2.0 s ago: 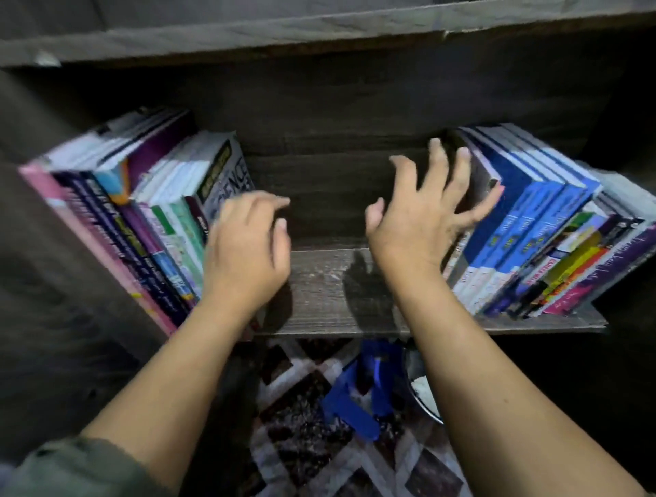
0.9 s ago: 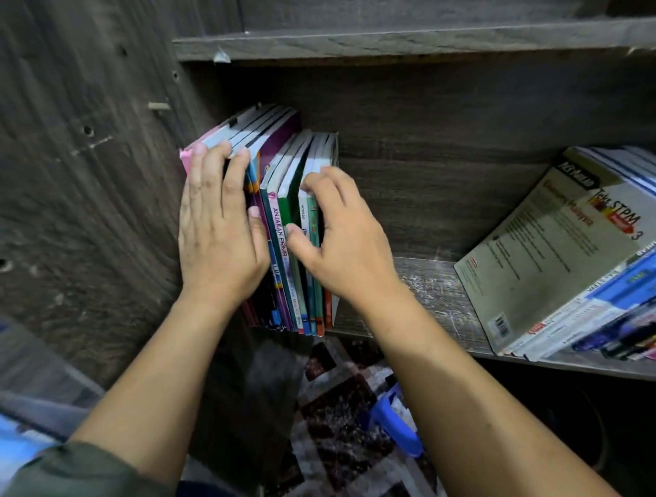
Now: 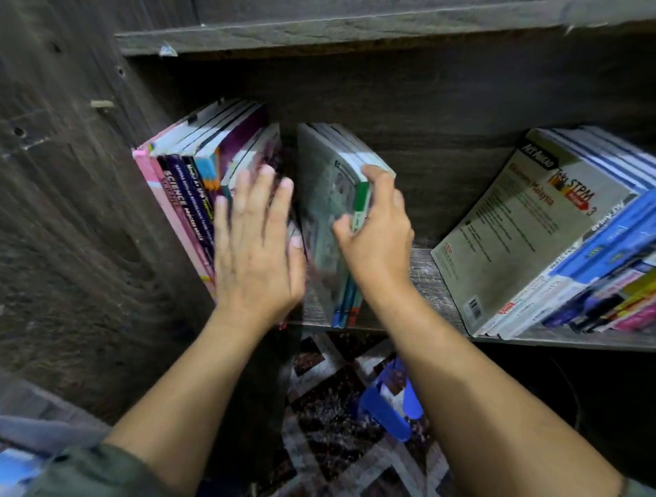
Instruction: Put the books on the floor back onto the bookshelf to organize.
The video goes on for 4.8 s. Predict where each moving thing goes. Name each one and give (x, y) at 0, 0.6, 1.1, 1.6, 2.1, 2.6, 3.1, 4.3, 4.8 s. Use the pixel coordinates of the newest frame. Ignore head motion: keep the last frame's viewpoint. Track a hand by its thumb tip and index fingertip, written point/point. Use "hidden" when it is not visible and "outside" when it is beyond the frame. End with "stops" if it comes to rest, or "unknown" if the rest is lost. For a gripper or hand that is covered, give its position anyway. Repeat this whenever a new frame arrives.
bundle of green-covered workbooks: (338, 220) (491, 232) (491, 234) (512, 232) stops
bundle of tall pink and purple books: (195, 190) (195, 190) (195, 190) (195, 190) (212, 200) (232, 200) (271, 197) (462, 218) (485, 216)
left hand: (294, 236)/(278, 179) (406, 322)/(398, 286) (408, 324)/(400, 288) (269, 213)/(258, 179) (258, 210)/(166, 148) (266, 195)/(171, 153) (313, 204)/(239, 196) (535, 248)/(448, 201) (567, 215)/(482, 194)
right hand: (347, 214)/(365, 165) (520, 213)/(558, 189) (523, 231)/(565, 194) (362, 316)/(381, 282) (361, 296)/(386, 265) (362, 318)/(371, 279) (399, 266)/(408, 228) (575, 183)/(555, 180) (589, 166)/(565, 152)

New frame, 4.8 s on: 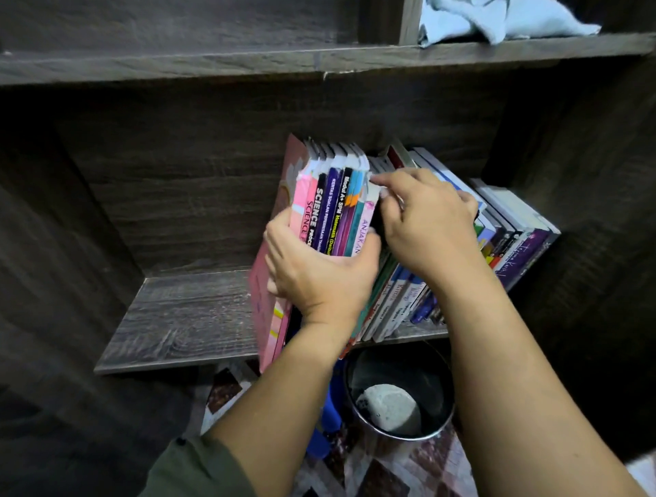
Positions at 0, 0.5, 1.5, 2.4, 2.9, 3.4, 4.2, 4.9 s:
bundle of tall pink and purple books: (313, 236) (312, 245) (311, 236) (295, 253) stops
blue metal bookend: (318, 445) (318, 445) (318, 445) (318, 445) (318, 445) (276, 449) (119, 341) (119, 303)
left hand: (372, 229)/(305, 216) (370, 347)/(302, 232) (339, 340)/(286, 254) (296, 433)/(292, 402) unknown
right hand: (383, 186)/(372, 174) (401, 192)/(382, 196) (331, 186)/(351, 168) (297, 241)/(320, 173) unknown

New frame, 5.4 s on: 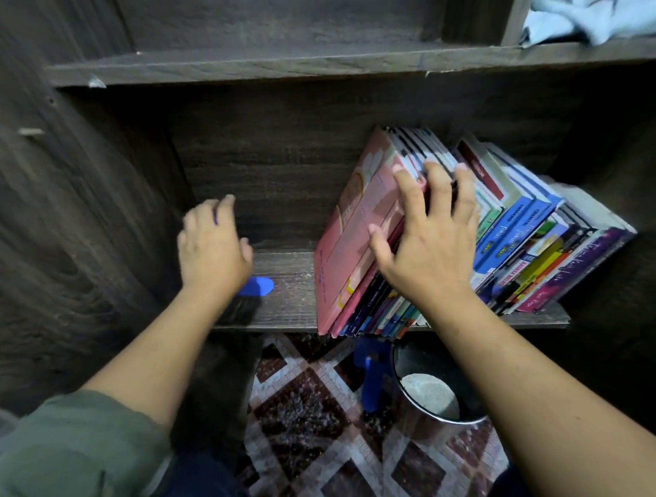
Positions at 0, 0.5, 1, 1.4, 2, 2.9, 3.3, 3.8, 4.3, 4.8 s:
bundle of green-covered workbooks: (486, 215) (486, 215) (486, 215) (486, 215) (486, 215) (486, 215) (486, 215) (406, 254) (396, 243) (303, 231)
bundle of tall pink and purple books: (369, 236) (393, 221) (385, 214) (341, 211) (264, 219) (191, 224) (189, 224) (190, 222) (185, 215) (173, 212)
left hand: (243, 246)/(225, 200) (417, 263)/(385, 194) (409, 228)/(384, 153) (365, 196)/(303, 129) (265, 149)/(235, 120) (190, 200)/(171, 170) (180, 187)/(168, 166) (182, 188)/(169, 166) (183, 190)/(170, 167) (172, 176)/(180, 165)
right hand: (375, 226)/(405, 169) (473, 206)/(458, 163) (463, 204)/(447, 153) (429, 231)/(431, 200) (422, 224)/(432, 204) (421, 232)/(458, 187) (417, 219)/(444, 186) (402, 225)/(429, 184) (380, 215)/(408, 174) (288, 215)/(296, 183)

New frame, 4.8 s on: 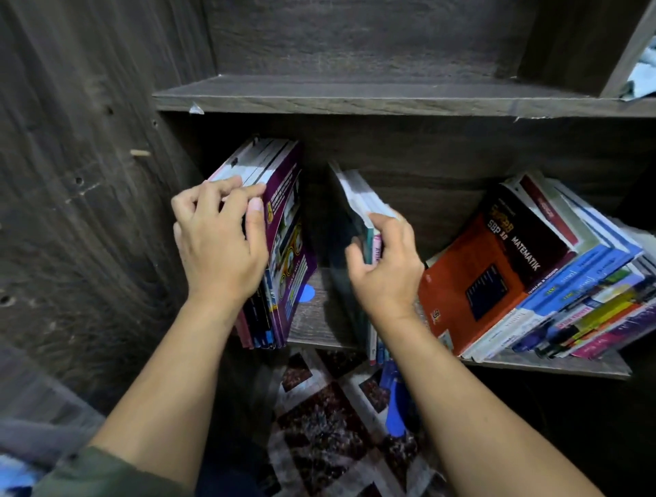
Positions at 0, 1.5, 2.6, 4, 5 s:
bundle of green-covered workbooks: (371, 261) (296, 255) stops
bundle of tall pink and purple books: (261, 238) (232, 227) stops
bundle with orange Matematik book and blue books: (502, 272) (502, 272) (496, 276) (412, 260) (325, 255)
left hand: (254, 199)/(258, 187) (270, 231)/(226, 191) (298, 244)/(269, 211) (262, 216)/(258, 200) (273, 222)/(268, 200)
right hand: (355, 243)/(367, 213) (282, 315)/(302, 246) (526, 254)/(575, 210) (418, 226)/(455, 207) (305, 320)/(340, 264)

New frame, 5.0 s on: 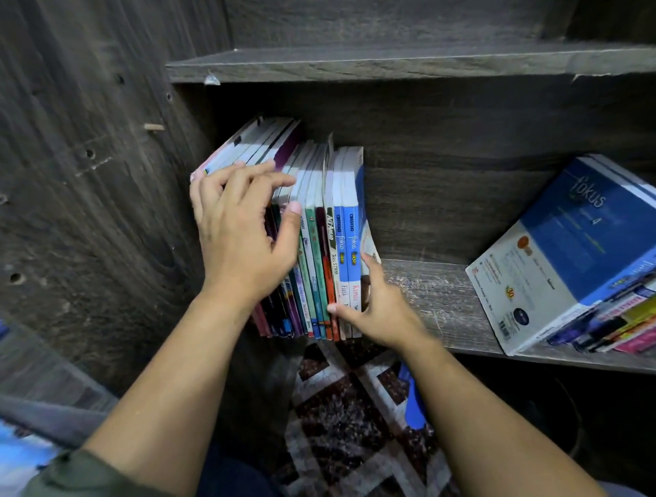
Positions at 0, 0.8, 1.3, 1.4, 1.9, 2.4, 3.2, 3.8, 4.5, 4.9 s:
bundle of blue Fokus books: (569, 251) (569, 251) (569, 251) (569, 251) (569, 251) (569, 251) (579, 259) (550, 247) (379, 231) (370, 244)
left hand: (294, 202)/(288, 179) (284, 190)/(280, 172) (285, 191)/(282, 171) (285, 190)/(282, 170) (310, 229)/(288, 180) (322, 269)/(306, 190) (370, 261)/(349, 188) (344, 249)/(342, 185) (333, 243)/(342, 190) (333, 232)/(339, 183)
right hand: (326, 308)/(362, 250) (319, 207)/(322, 172) (316, 202)/(322, 172) (320, 197)/(328, 169) (331, 251)/(329, 176) (364, 261)/(365, 182) (609, 253)/outside (548, 234)/(585, 236) (367, 225)/(394, 211) (363, 347)/(391, 267)

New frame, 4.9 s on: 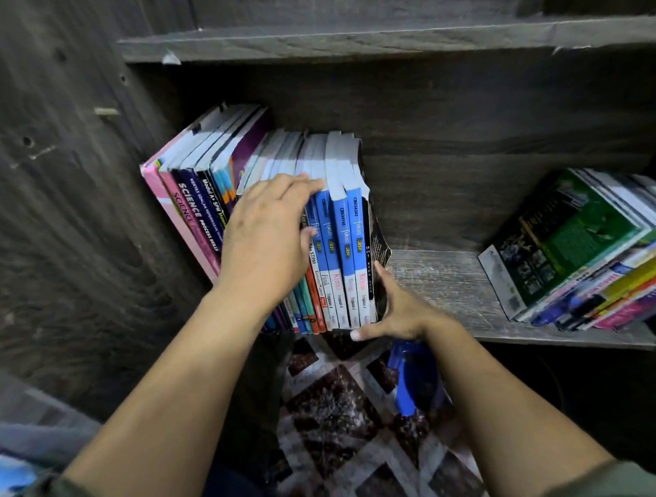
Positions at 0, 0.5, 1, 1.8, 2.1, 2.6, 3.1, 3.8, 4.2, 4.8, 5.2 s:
bundle of small books with dark green cover: (564, 246) (564, 246) (564, 246) (564, 246) (564, 246) (564, 246) (555, 240) (515, 237) (412, 237) (381, 242) (386, 242)
left hand: (314, 223)/(318, 170) (352, 216)/(321, 184) (352, 252)/(305, 188) (349, 226)/(312, 181) (332, 206)/(312, 175) (354, 211)/(340, 176) (342, 221)/(339, 180) (344, 224)/(341, 172) (336, 231)/(337, 178) (329, 235)/(330, 178) (362, 222)/(329, 184)
right hand: (350, 339)/(375, 257) (343, 320)/(361, 247) (372, 256)/(369, 242) (333, 323)/(358, 254) (336, 316)/(367, 258) (483, 276)/(492, 231) (567, 255)/(639, 200) (506, 231)/(532, 191) (418, 221)/(434, 183) (370, 250)/(370, 191) (417, 247)/(418, 196)

